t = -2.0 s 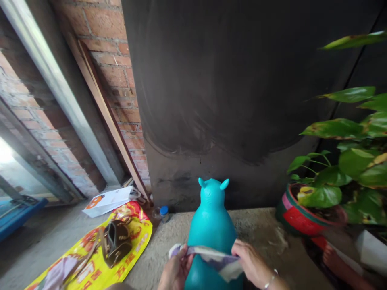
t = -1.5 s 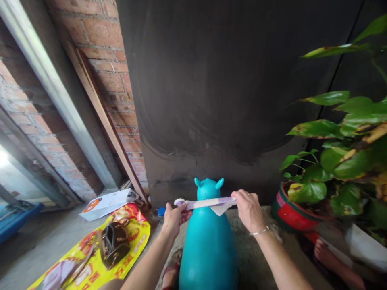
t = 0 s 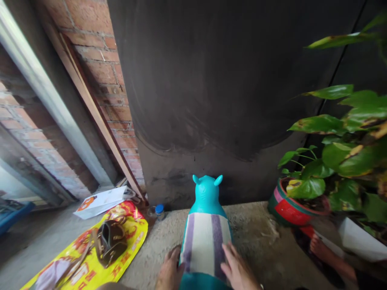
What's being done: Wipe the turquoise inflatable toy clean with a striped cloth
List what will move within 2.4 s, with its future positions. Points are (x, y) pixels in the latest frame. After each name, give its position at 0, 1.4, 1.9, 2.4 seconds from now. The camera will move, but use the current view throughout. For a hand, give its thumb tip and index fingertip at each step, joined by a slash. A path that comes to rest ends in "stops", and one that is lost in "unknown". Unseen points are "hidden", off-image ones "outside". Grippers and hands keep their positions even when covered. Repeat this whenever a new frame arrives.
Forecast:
white and purple striped cloth: (204, 243) (206, 238) (207, 227) (207, 238)
left hand: (179, 265)/(180, 250) (201, 258)/(197, 240) (206, 234)/(203, 220) (204, 252)/(201, 236)
right hand: (225, 263)/(222, 247) (213, 238)/(219, 229) unknown

